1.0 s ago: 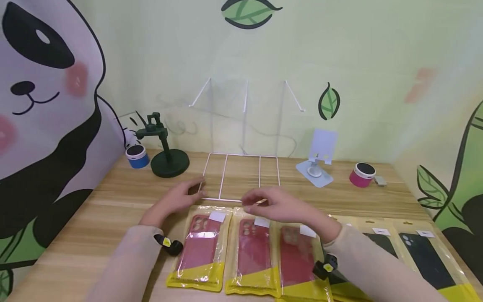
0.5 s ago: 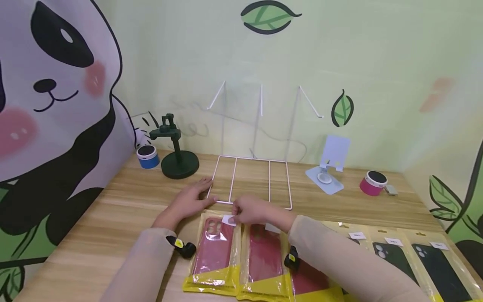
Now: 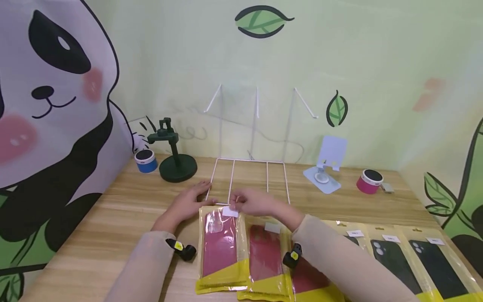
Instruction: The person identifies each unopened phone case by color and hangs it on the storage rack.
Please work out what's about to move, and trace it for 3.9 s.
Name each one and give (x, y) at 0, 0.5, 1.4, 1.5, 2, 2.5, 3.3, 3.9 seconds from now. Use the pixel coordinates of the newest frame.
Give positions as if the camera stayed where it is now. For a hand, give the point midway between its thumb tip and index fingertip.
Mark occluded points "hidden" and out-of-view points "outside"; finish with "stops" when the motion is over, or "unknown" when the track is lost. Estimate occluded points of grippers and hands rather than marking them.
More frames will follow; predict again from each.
red phone case in yellow pouch: (222, 247) (237, 202) (275, 156) (275, 154) (272, 150) (266, 131) (268, 120) (279, 102)
right hand: (231, 203) (243, 172) (269, 121) (270, 117) (269, 118) (268, 111) (269, 109) (281, 152)

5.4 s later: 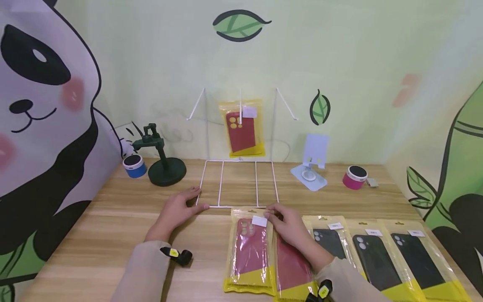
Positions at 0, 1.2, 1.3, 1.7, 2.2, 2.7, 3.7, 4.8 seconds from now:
red phone case in yellow pouch: (251, 250) (236, 173) (237, 168) (241, 156) (240, 143) (238, 136) (241, 142) (241, 142)
red phone case in yellow pouch: (293, 263) (293, 263) (293, 263) (293, 263) (293, 263) (293, 263) (293, 263) (272, 250)
right hand: (260, 208) (250, 135) (253, 132) (256, 127) (255, 124) (257, 123) (254, 146) (278, 215)

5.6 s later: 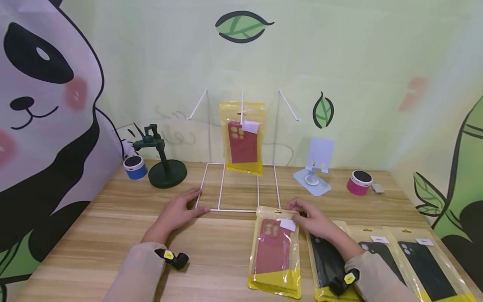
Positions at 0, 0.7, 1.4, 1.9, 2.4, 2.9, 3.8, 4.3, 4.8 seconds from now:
red phone case in yellow pouch: (275, 250) (277, 229) (251, 183) (243, 159) (245, 154) (243, 151) stops
black phone case in yellow pouch: (328, 262) (328, 262) (328, 262) (328, 262) (328, 262) (328, 262) (328, 262) (328, 262) (342, 267)
right hand: (282, 208) (286, 190) (258, 145) (254, 125) (256, 125) (257, 126) (257, 146) (303, 201) (326, 220)

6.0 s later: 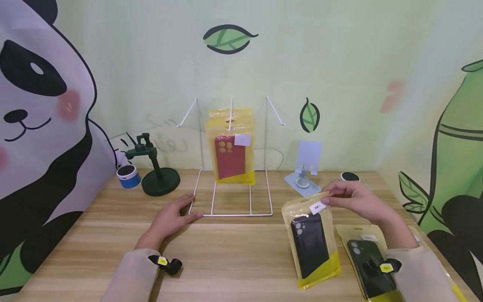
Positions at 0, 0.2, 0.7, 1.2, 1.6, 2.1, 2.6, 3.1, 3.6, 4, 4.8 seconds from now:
black phone case in yellow pouch: (311, 241) (304, 224) (291, 187) (281, 157) (285, 151) (274, 141) (267, 142) (268, 147) stops
right hand: (315, 195) (315, 188) (307, 156) (299, 126) (299, 125) (292, 122) (291, 124) (304, 129) (313, 176) (338, 217) (345, 216)

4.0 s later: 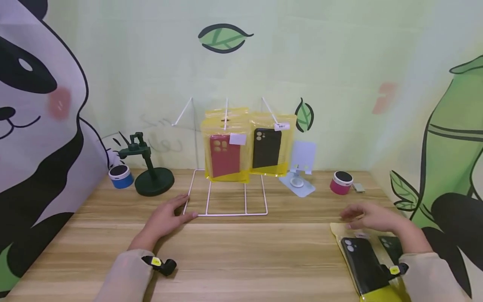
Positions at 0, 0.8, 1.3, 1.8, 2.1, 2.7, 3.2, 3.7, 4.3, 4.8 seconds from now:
black phone case in yellow pouch: (365, 263) (359, 253) (346, 233) (345, 184) (344, 180) (295, 156) (286, 157) (278, 148) (275, 144) (271, 145)
right hand: (331, 215) (338, 214) (337, 191) (353, 164) (354, 146) (307, 120) (290, 124) (282, 123) stops

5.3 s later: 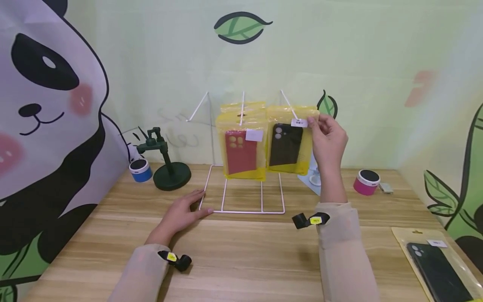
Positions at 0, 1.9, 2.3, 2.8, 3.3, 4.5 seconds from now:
black phone case in yellow pouch: (288, 143) (286, 154) stops
black phone case in yellow pouch: (438, 272) hidden (394, 273) (379, 266) (364, 244) (305, 154)

